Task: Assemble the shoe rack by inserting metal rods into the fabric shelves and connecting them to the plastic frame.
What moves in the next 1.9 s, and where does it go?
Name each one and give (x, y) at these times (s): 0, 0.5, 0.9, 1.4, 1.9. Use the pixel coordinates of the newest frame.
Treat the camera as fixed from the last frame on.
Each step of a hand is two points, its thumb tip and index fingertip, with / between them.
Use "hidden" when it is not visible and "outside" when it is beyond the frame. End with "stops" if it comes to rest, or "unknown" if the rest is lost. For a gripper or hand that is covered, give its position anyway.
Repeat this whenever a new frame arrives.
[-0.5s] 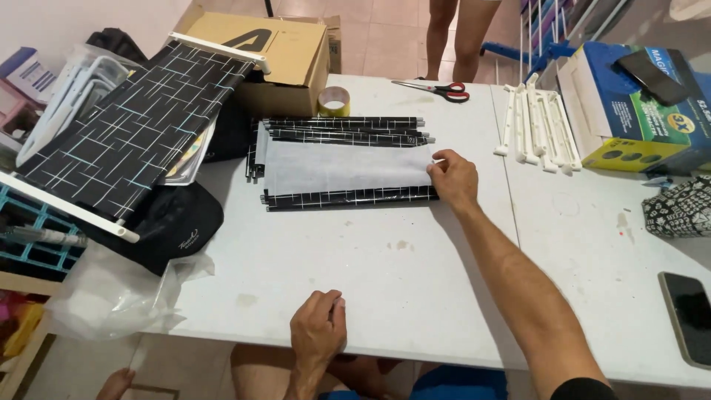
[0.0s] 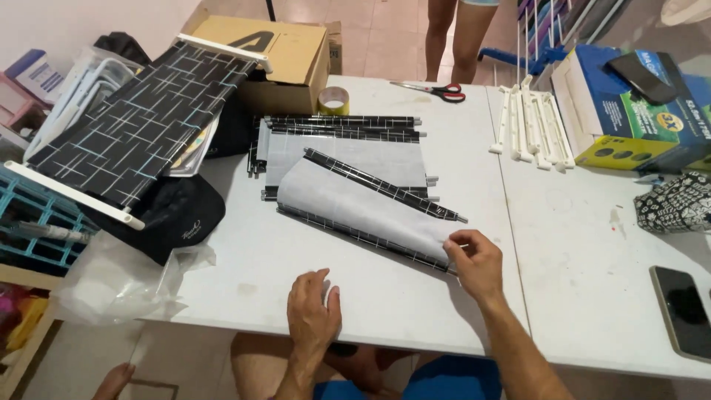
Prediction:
black and grey fabric shelf with rods: (369, 211) (378, 251) (375, 255) (381, 206) (393, 130)
left hand: (333, 289)/(327, 272) (357, 302)/(348, 269) (361, 305)/(350, 277) (359, 304)/(352, 293) (358, 326)/(352, 306)
right hand: (446, 242)/(448, 240) (460, 235)/(463, 225) (440, 230)/(438, 232) (453, 186)/(456, 181) (472, 138)/(472, 131)

